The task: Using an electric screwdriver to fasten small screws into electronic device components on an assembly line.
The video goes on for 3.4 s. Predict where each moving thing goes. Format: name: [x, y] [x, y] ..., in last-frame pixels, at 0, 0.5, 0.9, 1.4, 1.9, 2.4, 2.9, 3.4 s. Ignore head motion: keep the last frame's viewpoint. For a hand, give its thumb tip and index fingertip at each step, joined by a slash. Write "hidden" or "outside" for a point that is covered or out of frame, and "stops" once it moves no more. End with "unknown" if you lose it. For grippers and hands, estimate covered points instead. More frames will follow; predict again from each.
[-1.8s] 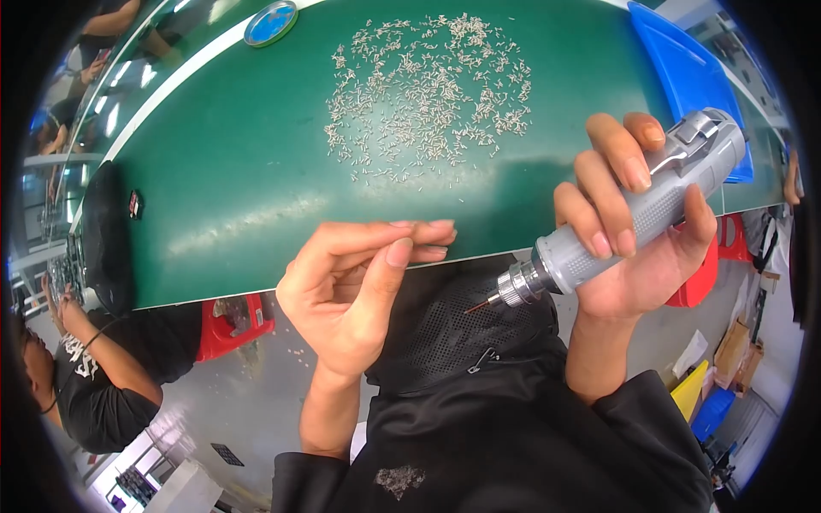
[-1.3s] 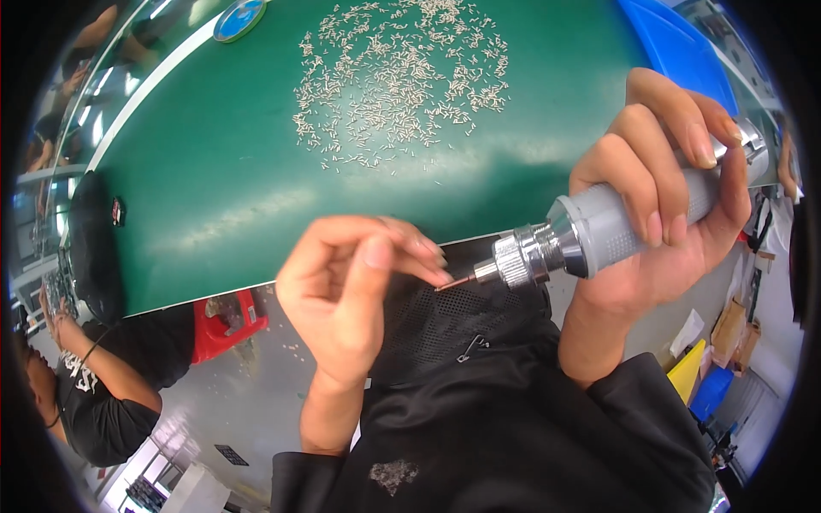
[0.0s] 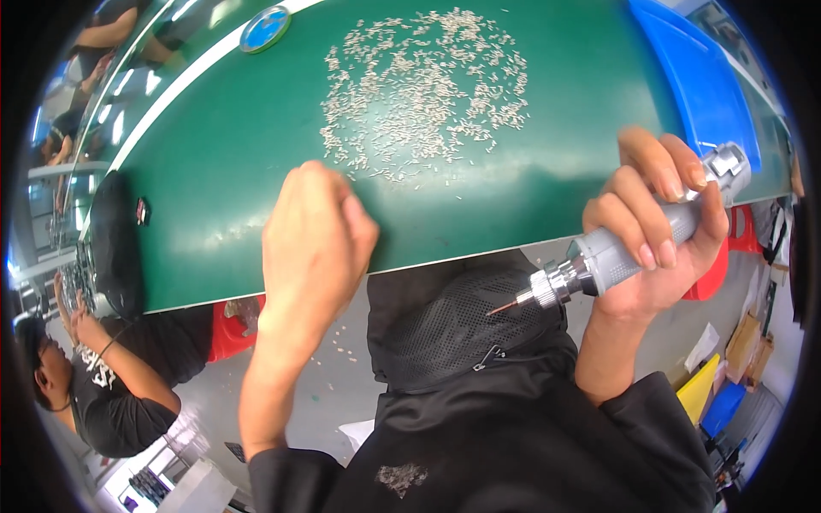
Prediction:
grey electric screwdriver: [635, 239] [603, 243] [594, 236] [591, 233] [632, 181] [608, 142] [632, 187] [621, 174]
small black electronic component: hidden hidden hidden hidden hidden outside outside [233, 11]
tiny silver screw: hidden [412, 289] [419, 304] [428, 299] [452, 307] [476, 314] [501, 322] [486, 254]
left hand: [343, 206]/[340, 197] [405, 288]/[417, 294] [409, 299]/[413, 310] [423, 294]/[429, 302] [412, 280]/[409, 292] [436, 281]/[431, 303] [307, 145]/[321, 129] [242, 16]/[222, 10]
right hand: [719, 194]/[698, 188] [727, 175]/[701, 176] [721, 158]/[694, 162] [712, 154]/[685, 163] [628, 134]/[598, 145] [619, 119]/[543, 117] [648, 174]/[603, 111] [639, 159]/[618, 149]

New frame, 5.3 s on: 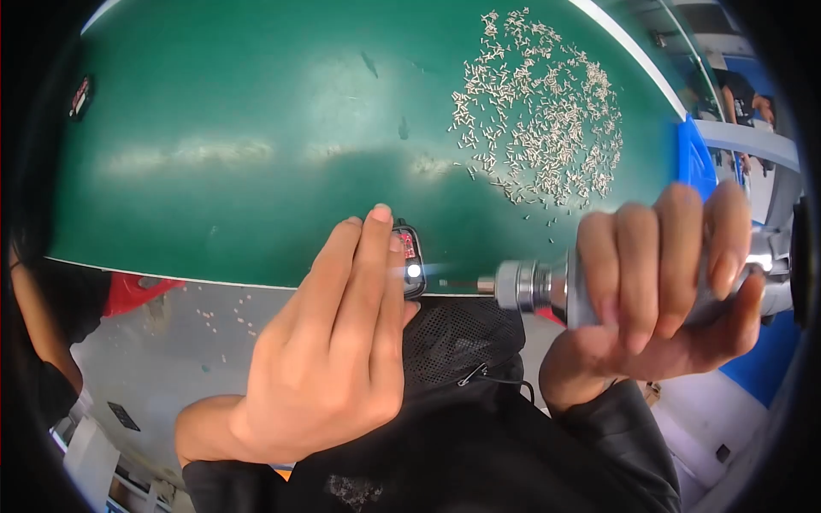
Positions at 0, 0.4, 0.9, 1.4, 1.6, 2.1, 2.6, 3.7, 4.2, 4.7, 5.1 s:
grey electric screwdriver: [629, 282] [591, 226] [588, 239] [682, 244] [653, 273] [645, 279] [656, 291] hidden [624, 262] [624, 264] [632, 275]
small black electronic component: [407, 260] [414, 259] [406, 261] [179, 133] [139, 106] stops
small black electronic component: outside outside outside outside outside outside outside outside outside hidden [431, 47]
tiny silver screw: [443, 282] [417, 234] hidden hidden hidden hidden hidden hidden hidden hidden hidden
tiny silver screw: hidden hidden hidden hidden hidden hidden hidden [458, 309] [501, 294] [520, 300] [526, 309]
left hand: [372, 299]/[379, 252] [373, 287]/[384, 243] [372, 302]/[376, 260] [230, 182]/[227, 116] [396, 182]/[430, 148] [336, 148]/[341, 143] [466, 290]/[428, 307] [463, 276]/[445, 305] outside unknown
right hand: [760, 289]/[720, 280] [739, 207]/[694, 201] [699, 158]/[588, 214] [724, 229]/[713, 222] [684, 260]/[675, 260] [670, 264]/[663, 267] [695, 272]/[686, 278] unknown

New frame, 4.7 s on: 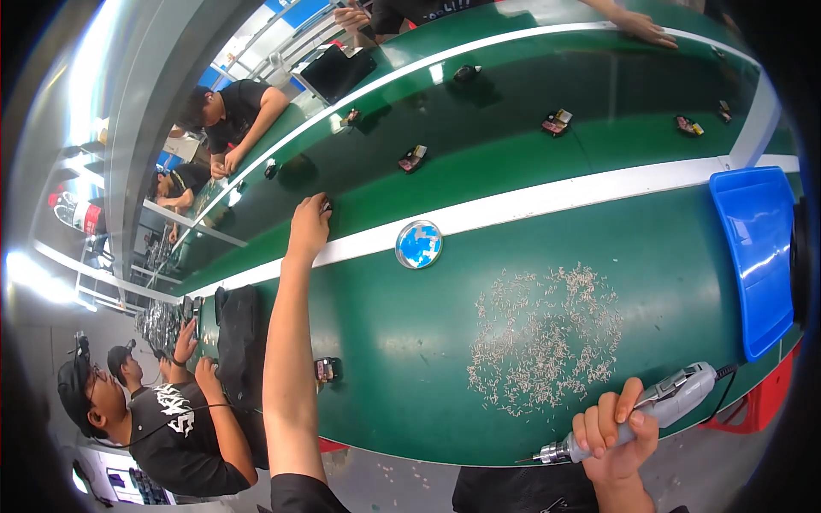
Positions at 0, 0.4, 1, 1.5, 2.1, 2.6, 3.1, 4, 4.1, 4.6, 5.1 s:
grey electric screwdriver: [631, 418] [625, 430] [530, 475] [547, 477] [506, 432] [509, 436] [467, 442] [645, 410] [644, 415] [652, 418] [599, 466]
small black electronic component: [325, 205] [419, 379] [478, 447] [478, 443] [472, 442] [474, 442] [480, 443] [316, 355] stops
tiny silver screw: [517, 462] [516, 467] hidden hidden [460, 437] [463, 437] hidden hidden hidden hidden hidden
left hand: [326, 209]/[323, 193] [393, 383]/[414, 355] [467, 452]/[474, 431] [470, 453]/[473, 433] [466, 452]/[471, 434] [468, 453]/[475, 434] [469, 455]/[467, 437] [417, 401]/[415, 383] [441, 389]/[445, 375] [435, 391]/[435, 388] [484, 472]/[498, 477]
right hand: [637, 409]/[624, 416] [641, 416]/[626, 419] [503, 476]/[494, 470] [567, 485]/[555, 481] [529, 420]/[497, 418] [525, 435]/[510, 426] [471, 423]/[462, 434] [670, 383]/[651, 395] [667, 391]/[649, 403] [669, 398]/[655, 409] [660, 438]/[640, 447]

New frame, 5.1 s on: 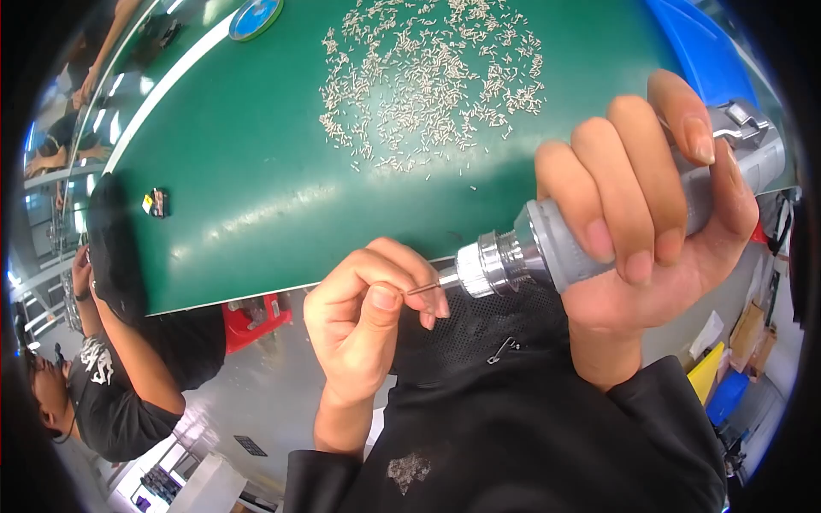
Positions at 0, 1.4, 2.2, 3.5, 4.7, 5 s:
grey electric screwdriver: [613, 221] [597, 192] [607, 200] [606, 178] [512, 227] [454, 284]
small black electronic component: hidden hidden hidden outside [308, 210] [352, 246]
tiny silver screw: [403, 295] [430, 267] [431, 275] hidden [344, 327] [342, 304]
left hand: [383, 285]/[413, 297] [411, 247]/[436, 278] [417, 270]/[441, 277] [199, 61]/[195, 61] [307, 247]/[301, 197] [344, 269]/[336, 229]
right hand: [716, 146]/[694, 154] [680, 128]/[660, 133] [705, 137]/[682, 133] [622, 152]/[600, 159] [487, 231]/[470, 235] [396, 293]/[387, 285]

